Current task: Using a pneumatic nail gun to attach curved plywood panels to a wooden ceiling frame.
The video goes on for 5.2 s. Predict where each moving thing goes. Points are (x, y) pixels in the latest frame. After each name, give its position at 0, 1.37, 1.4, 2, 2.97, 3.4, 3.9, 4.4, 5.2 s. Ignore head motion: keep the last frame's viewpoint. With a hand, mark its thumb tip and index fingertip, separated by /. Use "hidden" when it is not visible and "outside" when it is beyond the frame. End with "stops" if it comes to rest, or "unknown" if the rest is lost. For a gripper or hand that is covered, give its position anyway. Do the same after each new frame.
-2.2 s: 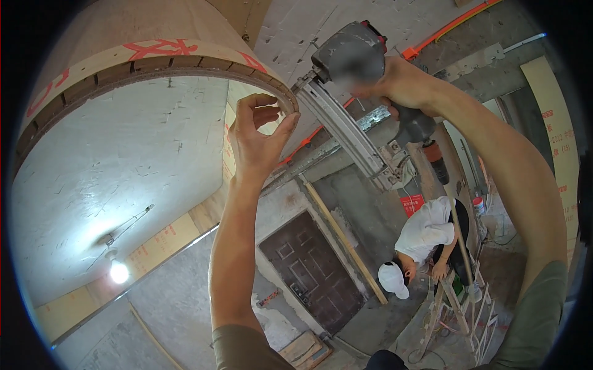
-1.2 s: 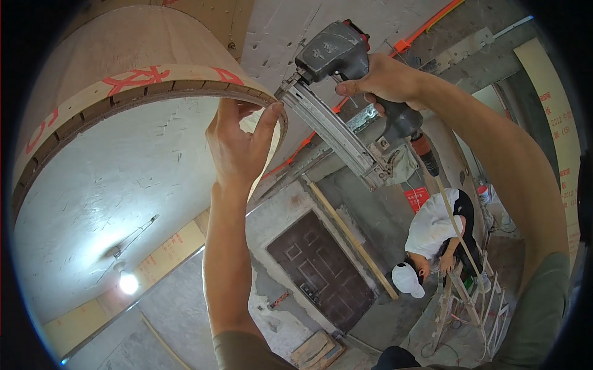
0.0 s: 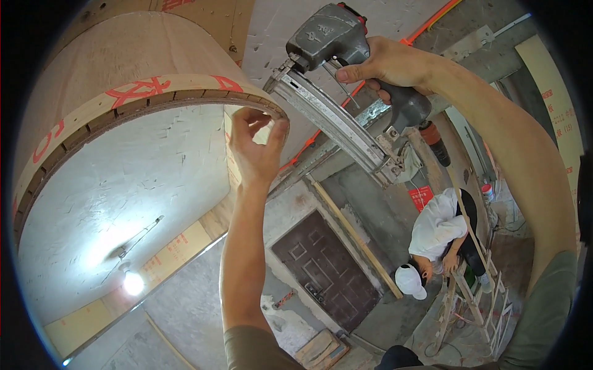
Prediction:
grey pneumatic nail gun: (348, 85) (356, 119) (357, 119) (356, 125) (350, 121) (352, 114) (347, 116) (347, 119) (344, 121)
left hand: (283, 119)/(264, 112) (293, 126)/(281, 126) (293, 126)/(281, 126) (291, 131)/(278, 129) (285, 129)/(275, 132) (279, 129)/(274, 140) (280, 134)/(274, 136) (281, 129)/(271, 138) (277, 130)/(269, 135)
right hand: (334, 81)/(355, 78) (349, 115)/(371, 119) (350, 116)/(372, 120) (348, 122)/(365, 127) (343, 125)/(361, 129) (345, 115)/(367, 125) (342, 123)/(359, 129) (344, 123)/(355, 119) (340, 126)/(356, 125)

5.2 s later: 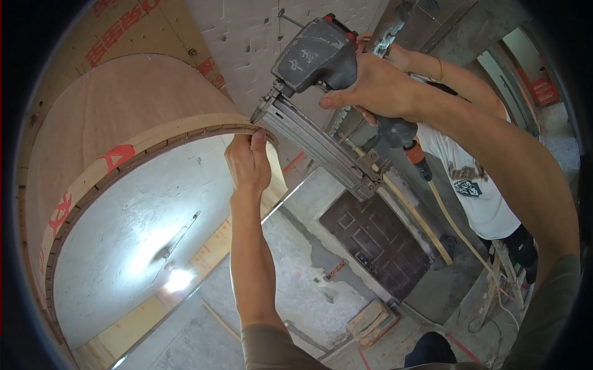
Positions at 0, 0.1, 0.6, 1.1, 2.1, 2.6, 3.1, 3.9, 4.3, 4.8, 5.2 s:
grey pneumatic nail gun: (330, 98) (330, 98) (321, 101) (330, 107) (382, 121) (378, 120) (366, 124) (470, 202) (418, 121) (382, 100) (436, 147)
left hand: (255, 128)/(257, 130) (256, 128)/(257, 131) (257, 128)/(260, 128) (259, 127)/(260, 126) (261, 116)/(254, 117) (276, 120)/(265, 127) (278, 118)/(267, 121) (275, 105)/(255, 108) (283, 113)/(261, 109) (281, 112)/(266, 110) (281, 132)/(269, 131)
right hand: (324, 106)/(348, 99) (323, 107)/(357, 107) (313, 105)/(336, 102) (321, 109)/(344, 107) (374, 116)/(389, 117) (360, 112)/(387, 111) (344, 120)/(378, 114) (457, 194)/(474, 185) (398, 113)/(426, 111) (352, 95)/(386, 82) (416, 135)/(446, 130)

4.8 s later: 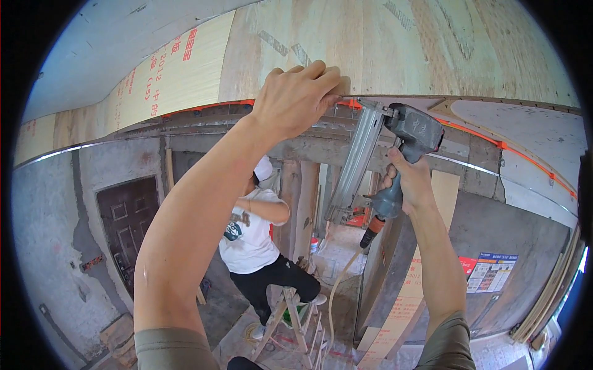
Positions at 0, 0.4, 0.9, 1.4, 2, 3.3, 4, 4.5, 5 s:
grey pneumatic nail gun: (389, 162) (381, 197) (342, 173) (315, 150) (325, 135) (318, 123) (321, 131) (307, 134) (299, 131)
left hand: (334, 98)/(328, 83) (295, 97)/(292, 85) (275, 95)/(275, 79) (263, 97)/(262, 79) (290, 89)/(271, 81) (298, 83)/(280, 75) (290, 78)/(272, 71) (249, 98)/(242, 83) (259, 87)/(250, 80)
right hand: (388, 149)/(393, 157) (383, 186)/(386, 193) (344, 167)/(346, 184) (319, 142)/(319, 158) (330, 126)/(329, 146) (322, 117)/(317, 128) (324, 127)/(316, 139) (309, 129)/(304, 143) (298, 126)/(299, 144)

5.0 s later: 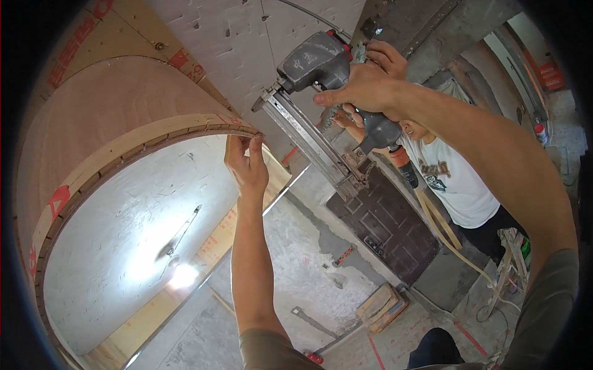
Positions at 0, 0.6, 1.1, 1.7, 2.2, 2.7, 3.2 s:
grey pneumatic nail gun: (329, 106) (322, 112) (326, 115) (329, 121) (321, 127) (343, 135) (492, 280)
left hand: (255, 133)/(253, 130) (252, 131)/(252, 131) (258, 139)/(258, 136) (262, 136)/(258, 137) (268, 141)/(265, 143) (274, 149)/(273, 159) (261, 127)/(275, 111)
right hand: (318, 108)/(348, 112) (311, 113)/(343, 115) (331, 100)/(348, 80) (319, 119)/(343, 116) (311, 125)/(338, 124) (338, 135)/(352, 133) (485, 285)/(499, 270)

